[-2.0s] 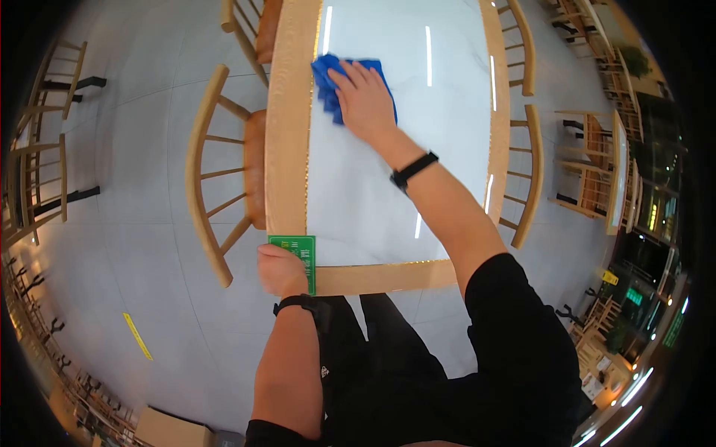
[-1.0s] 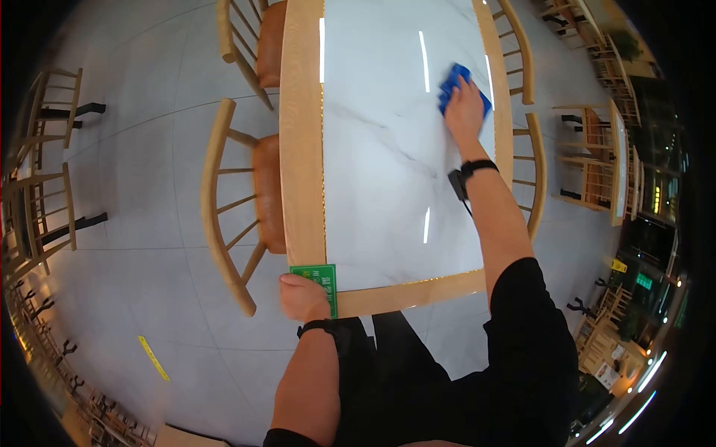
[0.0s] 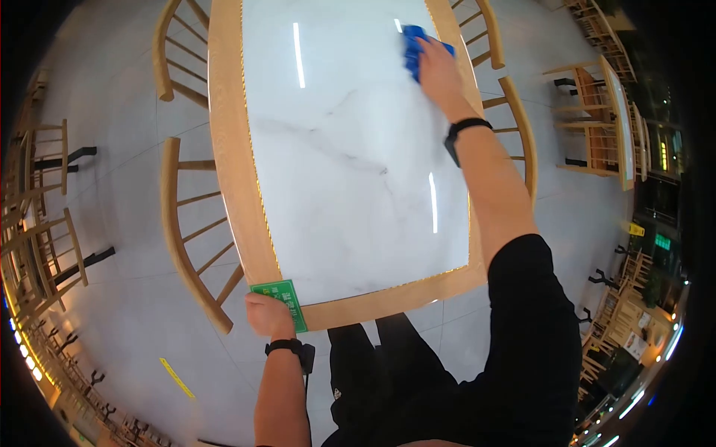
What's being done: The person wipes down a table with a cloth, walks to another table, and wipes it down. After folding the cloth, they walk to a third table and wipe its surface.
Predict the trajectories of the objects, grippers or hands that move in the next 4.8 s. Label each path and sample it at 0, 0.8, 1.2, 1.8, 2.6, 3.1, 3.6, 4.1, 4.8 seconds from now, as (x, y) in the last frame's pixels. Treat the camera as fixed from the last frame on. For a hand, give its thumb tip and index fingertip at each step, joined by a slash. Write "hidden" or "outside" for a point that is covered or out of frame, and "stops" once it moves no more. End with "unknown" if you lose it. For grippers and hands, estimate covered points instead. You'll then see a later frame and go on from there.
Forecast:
blue cleaning cloth: (423, 53) (287, 209) (447, 193) (455, 210) (464, 230) (300, 179) (306, 266) (395, 292) (412, 280)
right hand: (420, 55)/(416, 39) (284, 233)/(266, 217) (442, 206)/(441, 186) (319, 251)/(312, 225) (457, 240)/(466, 217) (295, 194)/(285, 169) (312, 287)/(291, 272) (392, 308)/(379, 293) (408, 299)/(404, 279)

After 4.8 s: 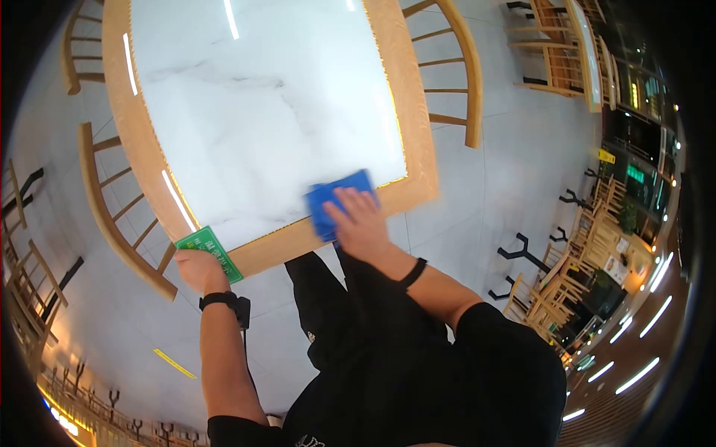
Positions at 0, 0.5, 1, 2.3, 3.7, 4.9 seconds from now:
blue cleaning cloth: (340, 202) (394, 94) outside (285, 102) (330, 219) outside
right hand: (342, 225)/(329, 203) (393, 104)/(394, 78) outside (284, 119)/(264, 97) (337, 241)/(313, 234) outside

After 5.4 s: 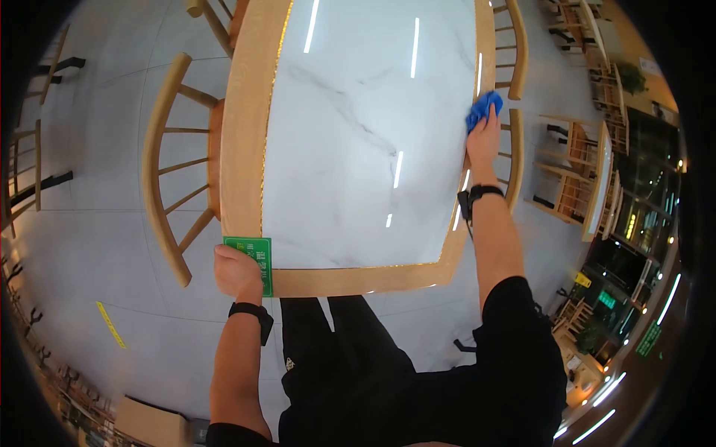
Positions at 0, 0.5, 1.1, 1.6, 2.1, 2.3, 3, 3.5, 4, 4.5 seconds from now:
blue cleaning cloth: (483, 112) (368, 65) (283, 150) (467, 175) (287, 189) (235, 203) (448, 211) (335, 262) (358, 267) (450, 215)
right hand: (482, 115)/(492, 103) (353, 67)/(362, 45) (282, 170)/(267, 147) (459, 184)/(469, 166) (282, 215)/(268, 191) (230, 240)/(215, 219) (440, 224)/(444, 206) (328, 282)/(322, 263) (357, 288)/(349, 274) (444, 224)/(456, 204)

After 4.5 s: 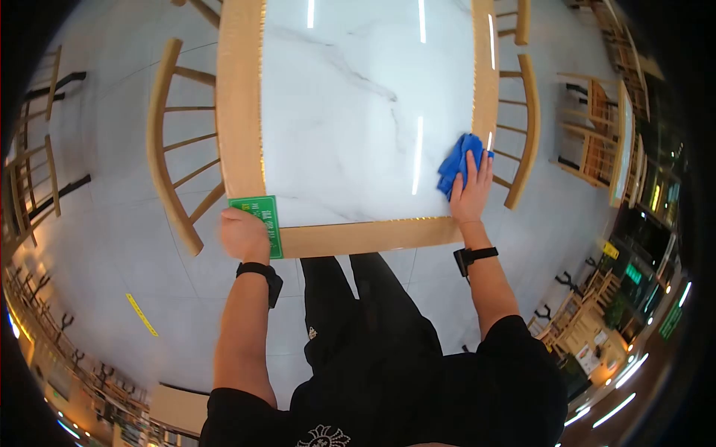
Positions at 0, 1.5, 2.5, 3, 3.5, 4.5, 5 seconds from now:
blue cleaning cloth: (464, 163) (285, 197) (221, 45) (323, 145) (475, 149) (240, 127) (218, 114)
right hand: (459, 173)/(469, 152) (293, 216)/(266, 205) (223, 60)/(210, 45) (332, 163)/(311, 145) (470, 155)/(479, 136) (244, 150)/(221, 132) (236, 121)/(207, 112)

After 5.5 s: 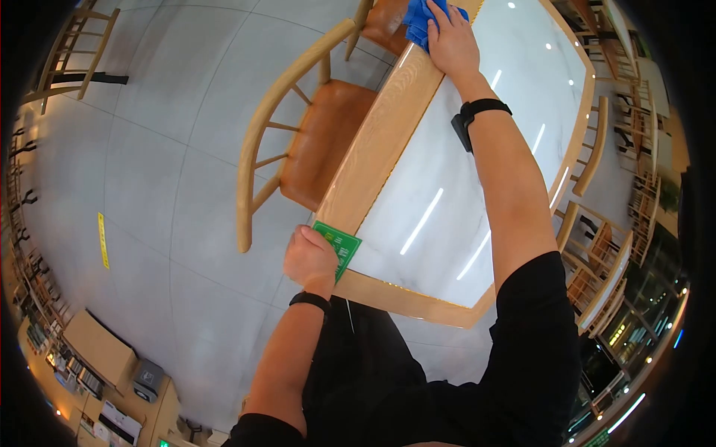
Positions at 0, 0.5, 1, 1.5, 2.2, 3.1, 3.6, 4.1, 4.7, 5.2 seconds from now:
blue cleaning cloth: (430, 21) (387, 107) (419, 257) (525, 238) (415, 98) (513, 272) (431, 303) (349, 250) (368, 213) (326, 253)
left hand: (307, 227)/(310, 234) (306, 226)/(307, 236) (308, 226)/(306, 233) (306, 226)/(305, 237) (307, 225)/(306, 237) (311, 224)/(306, 229) (315, 230)/(316, 229) (214, 301)/(213, 297) (187, 301)/(188, 295) (106, 262)/(112, 258)
right hand: (430, 24)/(433, 4) (372, 125)/(375, 95) (410, 278)/(410, 256) (520, 243)/(534, 232) (404, 115)/(408, 86) (505, 277)/(519, 269) (418, 304)/(437, 299) (334, 262)/(348, 239) (353, 227)/(369, 203) (302, 265)/(333, 247)

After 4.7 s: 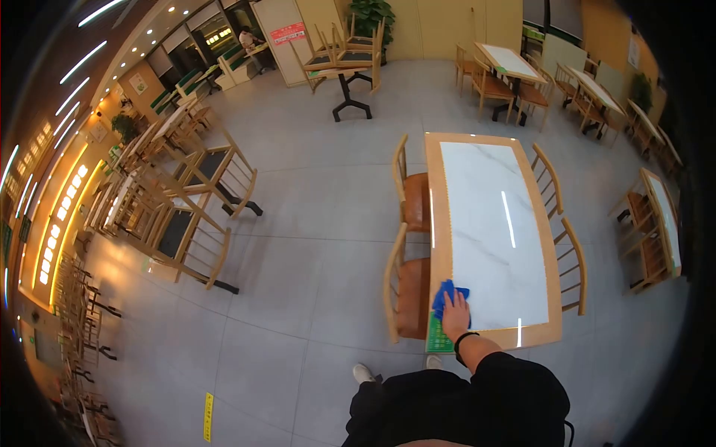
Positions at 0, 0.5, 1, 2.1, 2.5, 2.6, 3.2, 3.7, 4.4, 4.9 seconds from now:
blue cleaning cloth: (449, 297) (439, 332) (443, 280) (363, 243) (348, 214) (353, 212) (370, 125) (376, 160) (369, 130) (427, 101)
left hand: (344, 412)/(343, 411) (254, 398)/(260, 398) (287, 371)/(287, 373) (253, 241)/(255, 242) (266, 177)/(270, 179) (270, 180)/(274, 182) (279, 171)/(281, 175) (302, 136)/(302, 139) (356, 90)/(353, 94) (361, 94)/(359, 95)
right hand: (445, 308)/(447, 293) (428, 348)/(441, 326) (444, 272)/(449, 268) (363, 235)/(368, 240) (347, 211)/(353, 216) (351, 210)/(357, 215) (369, 119)/(373, 122) (380, 156)/(378, 160) (373, 128)/(371, 130) (429, 98)/(431, 102)

